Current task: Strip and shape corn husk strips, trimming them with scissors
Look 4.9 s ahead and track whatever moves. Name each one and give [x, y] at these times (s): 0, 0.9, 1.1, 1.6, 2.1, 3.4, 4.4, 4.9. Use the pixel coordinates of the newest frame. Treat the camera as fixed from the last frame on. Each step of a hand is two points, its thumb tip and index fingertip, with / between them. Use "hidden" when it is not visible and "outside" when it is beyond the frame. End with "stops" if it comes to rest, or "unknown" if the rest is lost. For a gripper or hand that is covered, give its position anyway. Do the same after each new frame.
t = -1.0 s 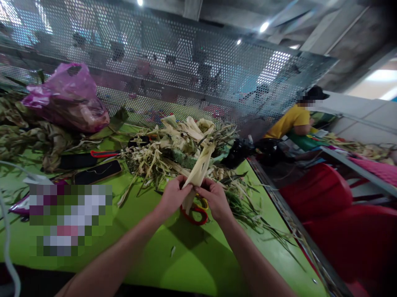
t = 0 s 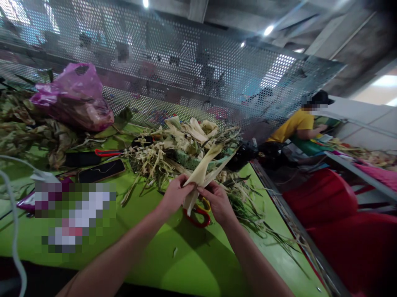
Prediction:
pale corn husk strips: [198, 176] [203, 184] [250, 178] [173, 168] [295, 198] [199, 177] [199, 179] [246, 187]
left hand: [195, 184]/[194, 185] [173, 173]/[170, 173] [163, 167]/[161, 167] [167, 168]/[165, 167] [173, 168]/[172, 170] [195, 185]/[195, 183] [194, 185]/[196, 184] [170, 172]/[170, 170]
right hand: [198, 188]/[196, 180] [215, 191]/[216, 188] [260, 192]/[261, 191] unknown

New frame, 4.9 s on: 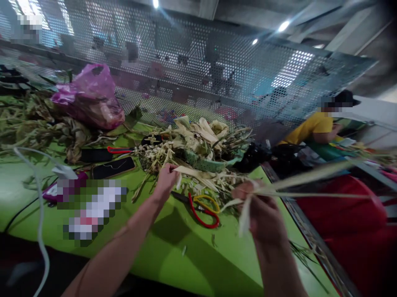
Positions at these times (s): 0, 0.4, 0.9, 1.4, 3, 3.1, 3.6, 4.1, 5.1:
pale corn husk strips: [261, 190] [347, 241] [205, 174] [208, 176] [327, 211] [249, 176] [207, 169] [213, 170] [207, 180]
left hand: [179, 172]/[179, 169] [182, 168]/[181, 170] [201, 181]/[199, 180] [202, 180]/[202, 181] [185, 168]/[180, 173] [190, 171]/[185, 176] [200, 179]/[200, 180] [201, 189]/[204, 184] [202, 191]/[204, 186]

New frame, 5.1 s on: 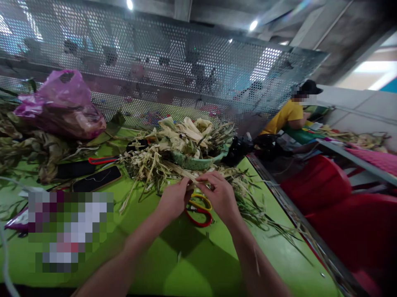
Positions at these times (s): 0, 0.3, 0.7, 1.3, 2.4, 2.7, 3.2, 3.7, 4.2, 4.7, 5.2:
pale corn husk strips: [195, 180] [197, 180] [200, 173] [197, 170] [184, 160] [200, 172] [199, 173] [200, 176] [196, 175] stops
left hand: [192, 191]/[193, 186] [190, 190]/[191, 187] [186, 189]/[187, 188] [187, 179]/[188, 182] [180, 172]/[186, 179] [193, 182]/[197, 196] [193, 182]/[199, 195] [195, 185]/[197, 187] [195, 185]/[195, 191] [195, 186]/[194, 187] [197, 187]/[196, 187]
right hand: [198, 182]/[196, 180] [203, 180]/[203, 183] [191, 188]/[192, 193] [192, 191]/[194, 195] [196, 184]/[196, 186] [197, 181]/[197, 178] [200, 180]/[199, 180] [203, 180]/[202, 178] [202, 178]/[201, 177] [199, 181]/[199, 176] [199, 181]/[201, 176]

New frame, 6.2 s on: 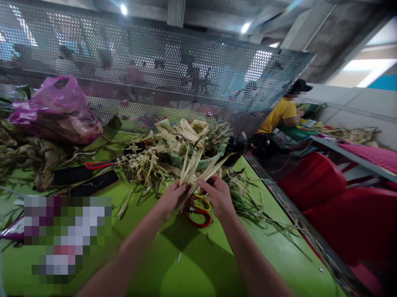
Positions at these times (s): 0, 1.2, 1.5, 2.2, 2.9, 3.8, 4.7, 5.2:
pale corn husk strips: [194, 176] [197, 179] [197, 178] [199, 176] [205, 180] [150, 163] [150, 160] [153, 162]
red and yellow scissors: [197, 210] [197, 210] [197, 210] [197, 210] [197, 210] [177, 204] [197, 199] [197, 199]
left hand: [190, 184]/[191, 186] [195, 189]/[197, 190] [193, 185]/[196, 189] [193, 186]/[194, 198] [163, 170]/[159, 155] [161, 166]/[166, 165] [168, 169]/[169, 169] [163, 166]/[171, 161]
right hand: [200, 180]/[201, 179] [194, 184]/[195, 180] [197, 180]/[200, 176] [198, 181]/[202, 169] [199, 183]/[204, 169] [181, 209]/[175, 204] [171, 186]/[171, 169] [178, 181]/[176, 183]

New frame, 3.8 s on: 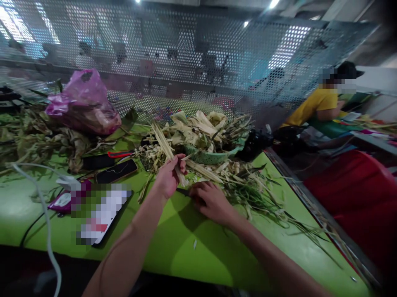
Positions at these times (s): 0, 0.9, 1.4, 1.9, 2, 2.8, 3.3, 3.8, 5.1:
pale corn husk strips: [169, 153] [168, 151] [171, 153] [179, 156] [179, 157] [180, 156] [180, 153] [176, 152] [202, 167]
red and yellow scissors: [194, 195] [219, 190] stops
left hand: [179, 157]/[184, 156] [185, 161]/[187, 160] [182, 157]/[189, 153] [188, 162]/[196, 156] [188, 162]/[197, 156] [193, 165]/[199, 158] [192, 165]/[199, 160] [184, 158]/[189, 162] [210, 176]/[213, 183]
right hand: [197, 200]/[192, 195] [188, 177]/[189, 160] [197, 173]/[194, 175] [196, 178]/[194, 181] [197, 178]/[195, 182] [197, 177]/[196, 180] [191, 180]/[191, 185] [184, 189]/[184, 196] [211, 169]/[210, 170]

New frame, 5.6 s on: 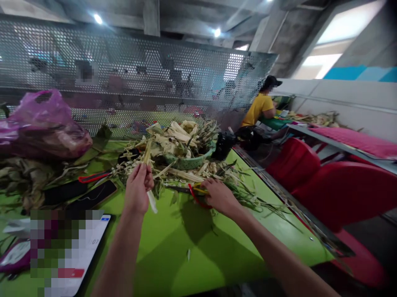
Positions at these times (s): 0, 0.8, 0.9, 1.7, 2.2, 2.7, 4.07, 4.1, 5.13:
pale corn husk strips: [146, 169] [151, 173] [153, 174] [160, 177] [161, 176] [160, 178] [165, 178] [165, 178] [101, 185]
red and yellow scissors: [197, 193] [184, 184] stops
left hand: [148, 163]/[150, 170] [153, 166]/[154, 173] [156, 167]/[156, 174] [163, 170]/[164, 177] [165, 170]/[165, 177] [164, 170]/[165, 177] [168, 171]/[169, 178] [168, 171]/[169, 178] [99, 167]/[93, 181]
right hand: [208, 195]/[201, 187] [219, 185]/[213, 179] [230, 190]/[224, 184] [229, 189]/[229, 189] [211, 204]/[209, 201] [208, 203]/[208, 202] [233, 179]/[231, 174] [230, 178]/[228, 172] [243, 186]/[241, 185]

